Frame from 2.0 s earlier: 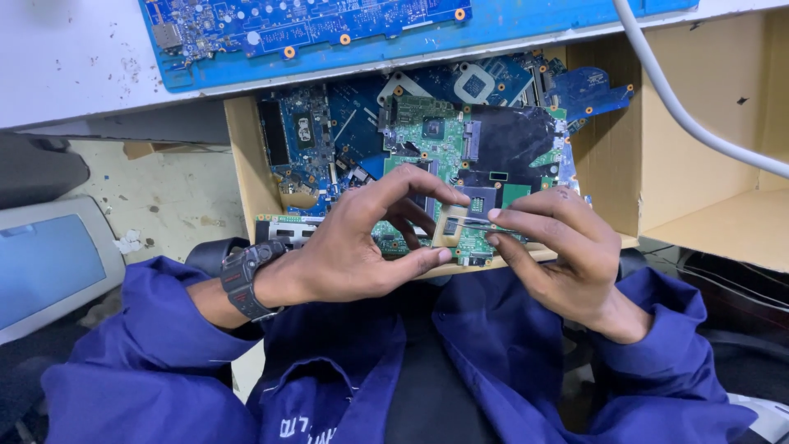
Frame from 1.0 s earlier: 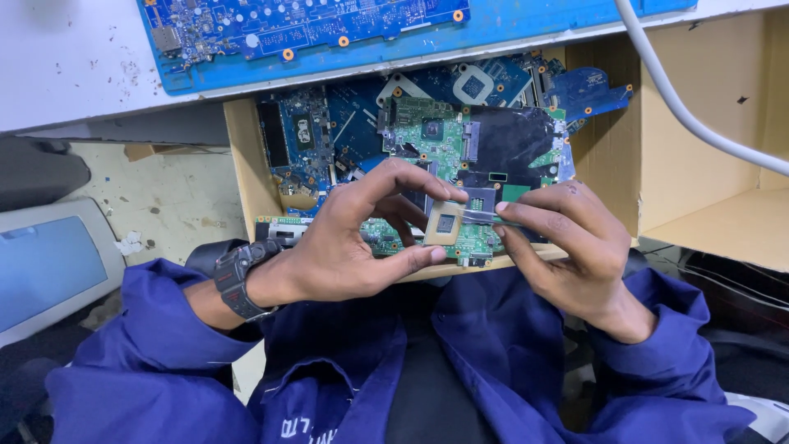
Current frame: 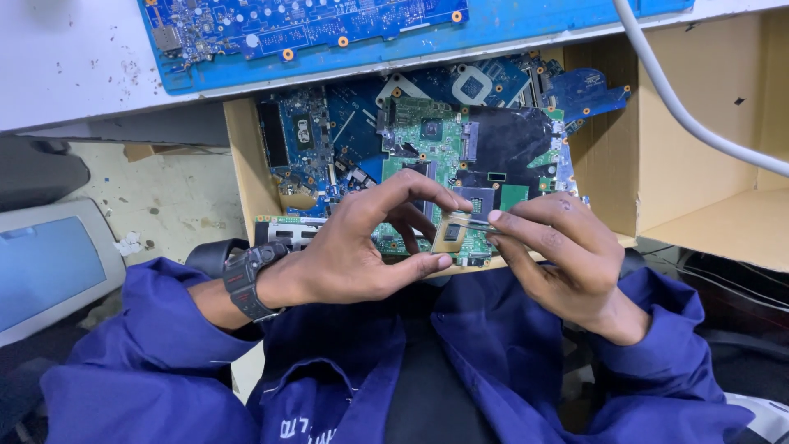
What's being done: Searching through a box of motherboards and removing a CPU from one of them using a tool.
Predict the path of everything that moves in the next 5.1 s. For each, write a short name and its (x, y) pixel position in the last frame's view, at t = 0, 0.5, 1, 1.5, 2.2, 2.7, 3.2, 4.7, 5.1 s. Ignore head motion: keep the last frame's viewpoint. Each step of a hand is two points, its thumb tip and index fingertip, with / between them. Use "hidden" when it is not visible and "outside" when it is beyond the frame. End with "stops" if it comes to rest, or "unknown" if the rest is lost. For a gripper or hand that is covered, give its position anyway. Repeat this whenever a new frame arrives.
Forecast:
square gold CPU chip: (452, 232) (452, 233) (452, 233) (452, 234) (446, 226) (437, 210) (445, 216) (446, 232) (444, 229)
left hand: (450, 260)/(458, 208) (450, 260)/(459, 210) (449, 259)/(458, 209) (448, 261)/(458, 210) (446, 255)/(447, 200) (440, 240)/(428, 191) (441, 244)/(430, 201) (450, 263)/(441, 207) (448, 260)/(437, 202)
right hand: (495, 232)/(497, 219) (489, 234)/(491, 218) (488, 232)/(491, 217) (488, 231)/(491, 218) (500, 223)/(504, 214) (499, 231)/(507, 219) (501, 228)/(511, 212) (483, 235)/(488, 218) (486, 233)/(492, 216)

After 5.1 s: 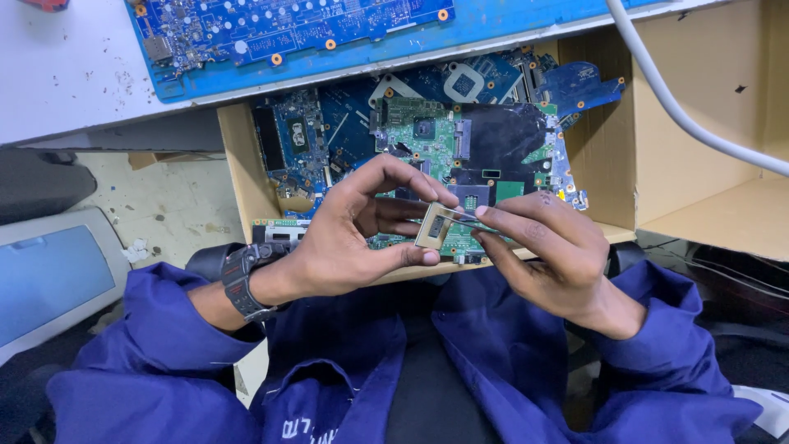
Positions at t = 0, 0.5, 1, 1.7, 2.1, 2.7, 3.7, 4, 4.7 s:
square gold CPU chip: (435, 227) (428, 220) (439, 233) (440, 236) (439, 236) (439, 234) (427, 223) (422, 212) (428, 202)
left hand: (440, 258)/(427, 200) (433, 254)/(420, 191) (443, 262)/(439, 208) (444, 266)/(441, 210) (444, 266)/(440, 209) (444, 265)/(436, 208) (433, 256)/(419, 195) (428, 248)/(414, 181) (422, 236)/(412, 180)

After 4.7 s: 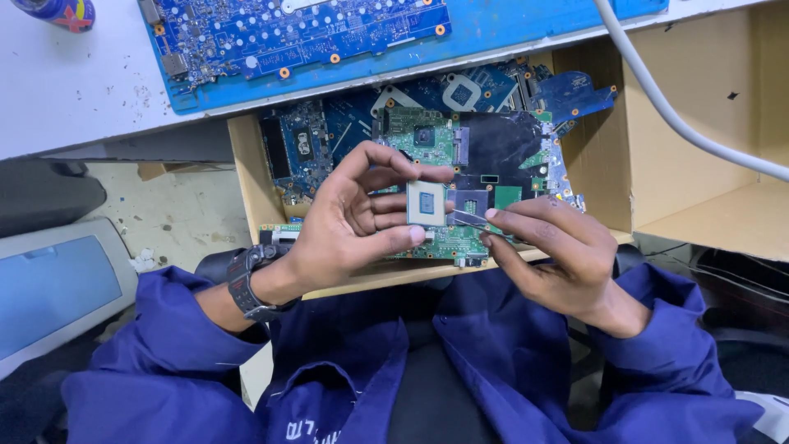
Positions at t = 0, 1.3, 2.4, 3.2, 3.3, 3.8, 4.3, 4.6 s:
square gold CPU chip: (427, 203) (435, 212) (442, 231) stops
left hand: (421, 236)/(412, 183) (422, 232)/(422, 201) (443, 264)/(447, 204) stops

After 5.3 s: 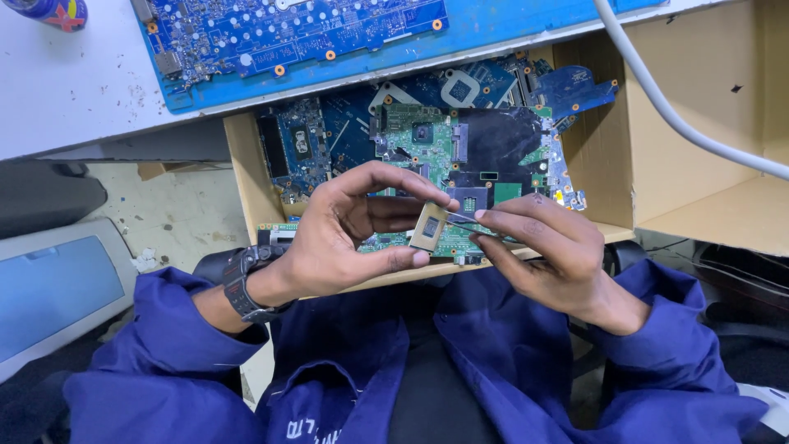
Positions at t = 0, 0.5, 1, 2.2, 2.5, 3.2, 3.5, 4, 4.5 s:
square gold CPU chip: (429, 227) (421, 206) (420, 196) (432, 218) (437, 226) (439, 231) (440, 232) (436, 228) (428, 221)
left hand: (429, 260)/(431, 196) (422, 239)/(409, 175) (395, 196)/(402, 179) (426, 245)/(424, 192) (433, 253)/(440, 194) (434, 257)/(435, 201) (434, 258)/(434, 202) (430, 254)/(432, 199) (420, 251)/(424, 189)

